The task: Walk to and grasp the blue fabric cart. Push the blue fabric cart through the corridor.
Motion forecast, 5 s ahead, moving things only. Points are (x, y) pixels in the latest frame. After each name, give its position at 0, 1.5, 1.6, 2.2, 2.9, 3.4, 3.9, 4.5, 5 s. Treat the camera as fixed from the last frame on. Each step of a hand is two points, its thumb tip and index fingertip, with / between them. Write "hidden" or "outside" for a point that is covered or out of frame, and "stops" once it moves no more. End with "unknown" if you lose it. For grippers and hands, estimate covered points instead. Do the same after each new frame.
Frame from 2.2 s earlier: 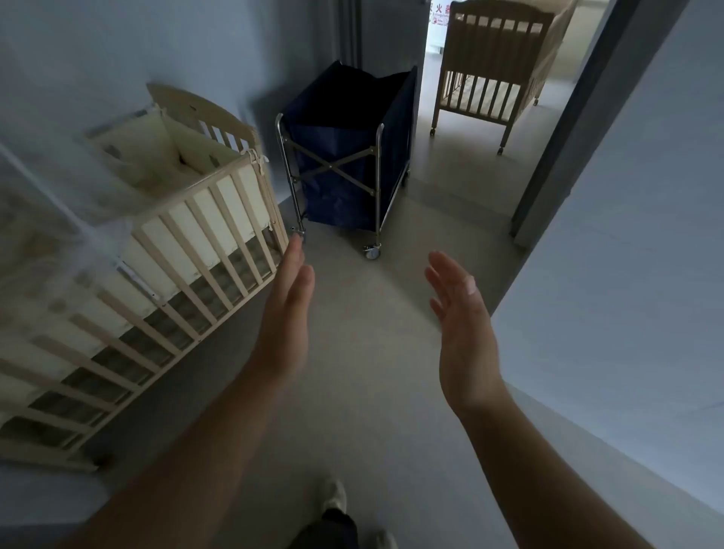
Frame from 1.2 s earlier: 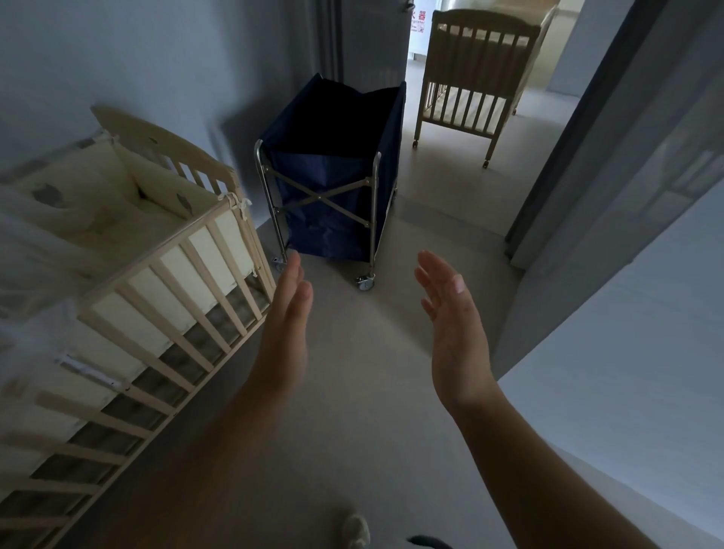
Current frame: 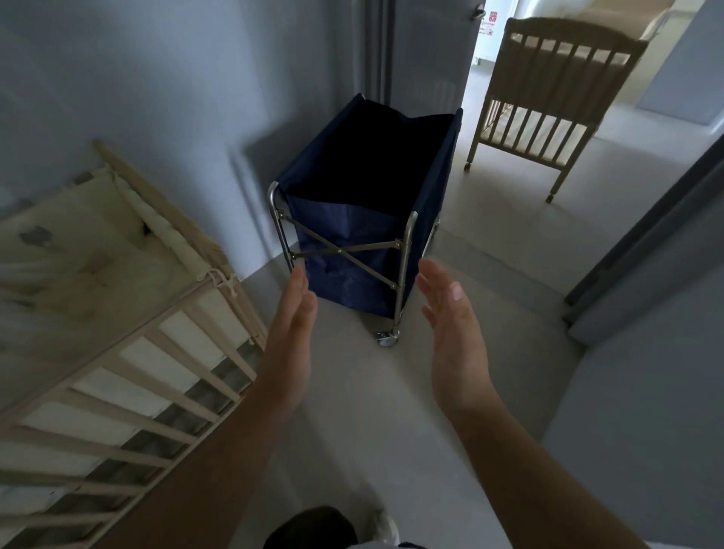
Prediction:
blue fabric laundry cart: (368, 198) (368, 198) (368, 198) (374, 197) (392, 200) (404, 208) (422, 227) (435, 255) (437, 284)
left hand: (311, 295)/(304, 260) (331, 158)/(314, 142) (330, 162)/(311, 145) (303, 181)/(293, 168) (315, 198)/(314, 176) (324, 215)/(321, 191) (339, 244)/(335, 216) (345, 284)/(344, 253) (334, 328)/(337, 295)
right hand: (450, 288)/(420, 261) (374, 165)/(391, 159) (380, 169)/(397, 162) (396, 204)/(412, 195) (424, 209)/(442, 196) (439, 225)/(460, 211) (461, 260)/(486, 244) (483, 312)/(513, 301) (491, 374)/(528, 361)

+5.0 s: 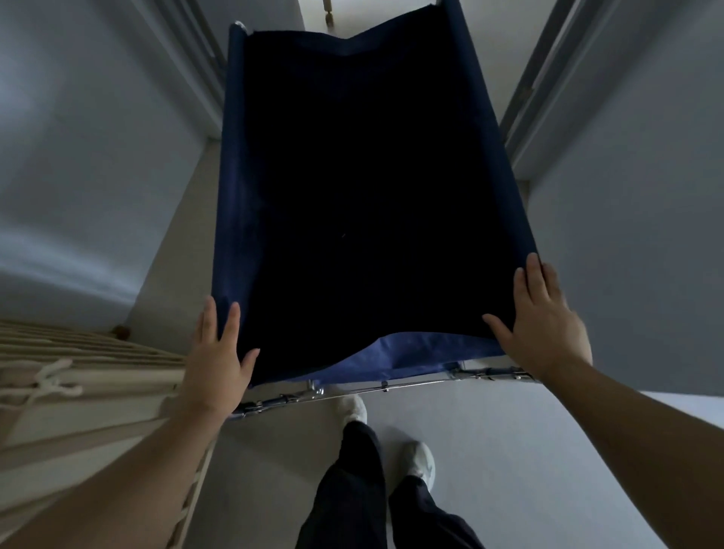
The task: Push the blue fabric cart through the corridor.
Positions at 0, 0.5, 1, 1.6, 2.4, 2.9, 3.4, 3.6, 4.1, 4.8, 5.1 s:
blue fabric laundry cart: (362, 198) (383, 312) (387, 499) outside outside outside outside outside outside outside outside
left hand: (256, 353)/(234, 307) (256, 457)/(234, 403) outside outside outside outside outside outside outside outside outside
right hand: (487, 312)/(524, 269) (518, 443)/(567, 393) outside outside outside outside outside outside outside outside outside

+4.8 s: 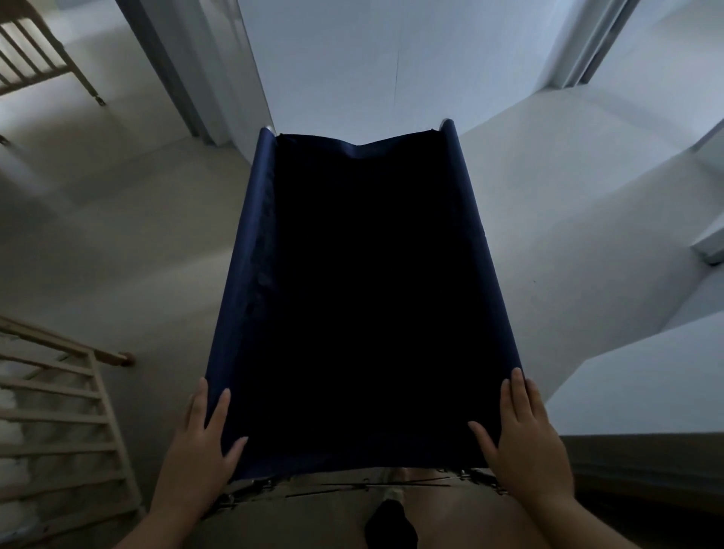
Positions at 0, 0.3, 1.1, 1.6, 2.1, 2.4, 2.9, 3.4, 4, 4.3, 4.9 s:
blue fabric laundry cart: (362, 300) (383, 292) (465, 282) (507, 274) (515, 254) (524, 241) (536, 211) (546, 174) (560, 147) (571, 138) (596, 114)
left hand: (246, 453)/(229, 395) (256, 437)/(245, 379) (333, 365)/(311, 342) (371, 327)/(342, 321) (383, 306)/(367, 285) (398, 288)/(380, 272) (411, 245)/(396, 232) (414, 217)/(418, 187) (431, 187)/(438, 158) (441, 177)/(450, 149) (464, 154)/(475, 126)
right hand: (473, 420)/(504, 381) (483, 429)/(518, 391) (551, 411)/(576, 427) (600, 399)/(613, 413) (583, 396)/(614, 394) (587, 380)/(619, 375) (580, 347)/(621, 338) (581, 293)/(628, 286) (592, 253)/(635, 250) (601, 240)/(643, 236) (626, 204)/(663, 207)

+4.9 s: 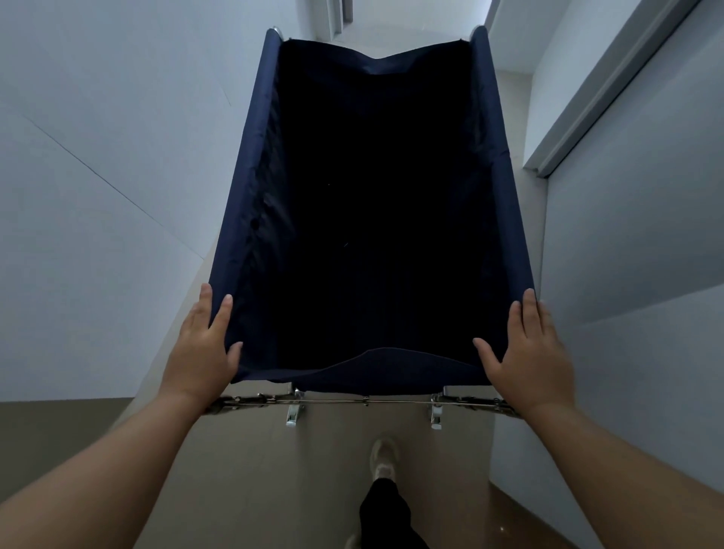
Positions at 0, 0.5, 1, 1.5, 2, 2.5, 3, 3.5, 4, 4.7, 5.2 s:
blue fabric laundry cart: (376, 213) (387, 163) (394, 129) (393, 92) (393, 60) (397, 41) (404, 14) outside outside outside outside
left hand: (237, 351)/(226, 302) (255, 296)/(248, 251) (268, 252)/(262, 209) (273, 206)/(269, 164) (278, 163)/(275, 126) (283, 141)/(281, 104) (293, 111)/(290, 74) (308, 84)/(299, 43) (312, 62)/(302, 25) (316, 31)/outside (320, 4)/outside
right hand: (479, 340)/(517, 307) (484, 287)/(521, 255) (484, 241)/(520, 214) (474, 199)/(510, 176) (467, 162)/(504, 145) (465, 137)/(503, 123) (464, 111)/(501, 94) (463, 80)/(498, 64) (462, 55)/(493, 38) (458, 26)/(488, 10) (456, 2)/outside

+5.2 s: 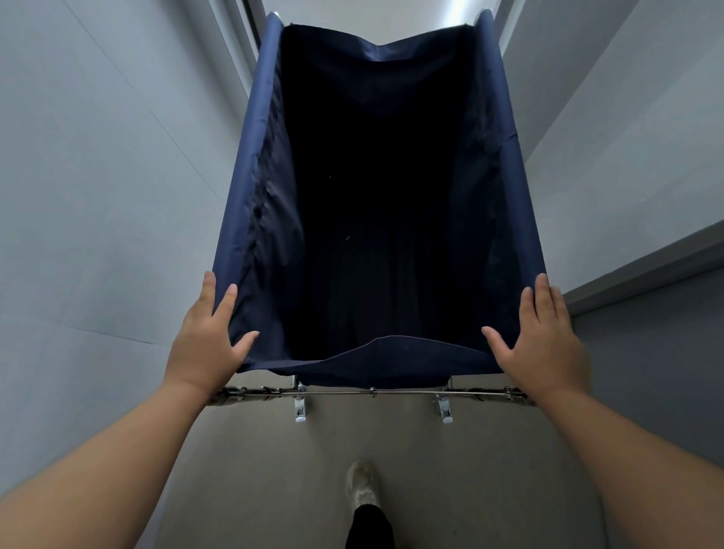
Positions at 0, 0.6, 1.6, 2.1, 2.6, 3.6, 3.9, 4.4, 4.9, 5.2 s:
blue fabric laundry cart: (379, 201) (376, 165) (380, 94) (382, 60) (381, 30) outside outside outside outside outside
left hand: (253, 337)/(234, 290) (252, 294)/(238, 251) (262, 213)/(252, 169) (270, 171)/(255, 131) (275, 133)/(263, 95) (295, 57)/(276, 37) (299, 41)/(280, 24) (310, 14)/(291, 1) outside outside
right hand: (487, 328)/(531, 288) (478, 290)/(521, 254) (468, 210)/(503, 179) (462, 168)/(494, 140) (458, 138)/(489, 110) (441, 66)/(474, 51) (439, 53)/(472, 41) (447, 23)/(476, 15) (451, 1)/outside outside

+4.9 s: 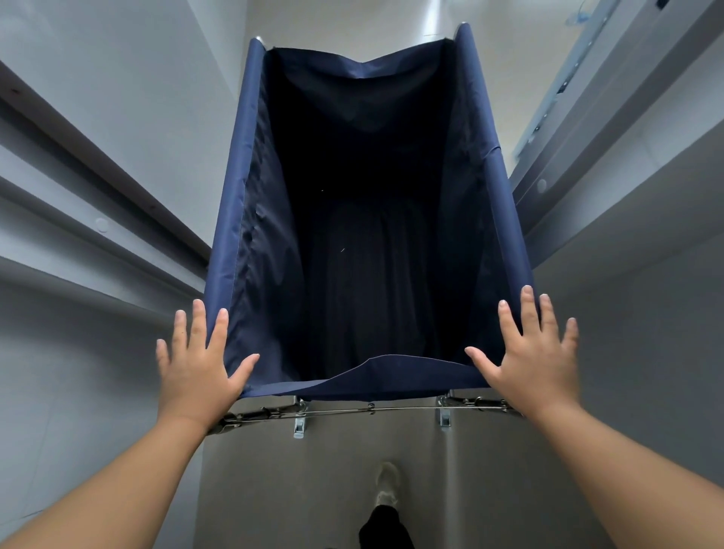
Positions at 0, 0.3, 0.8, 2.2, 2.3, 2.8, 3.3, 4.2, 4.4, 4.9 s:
blue fabric laundry cart: (366, 220) (364, 197) (361, 156) (354, 50) (355, 43) (359, 12) outside outside outside outside
left hand: (253, 358)/(221, 319) (255, 328)/(224, 292) (253, 286)/(224, 240) (261, 156)/(243, 114) (262, 149)/(245, 107) (266, 111)/(252, 72) (272, 82)/(260, 43) (286, 30)/outside (288, 19)/outside (292, 4)/outside
right hand: (474, 348)/(508, 311) (469, 322)/(502, 286) (456, 269)/(488, 241) (428, 136)/(459, 123) (427, 128)/(458, 116) (424, 94)/(453, 85) (423, 62)/(449, 56) (424, 16)/(450, 7) (423, 7)/(450, 2) outside

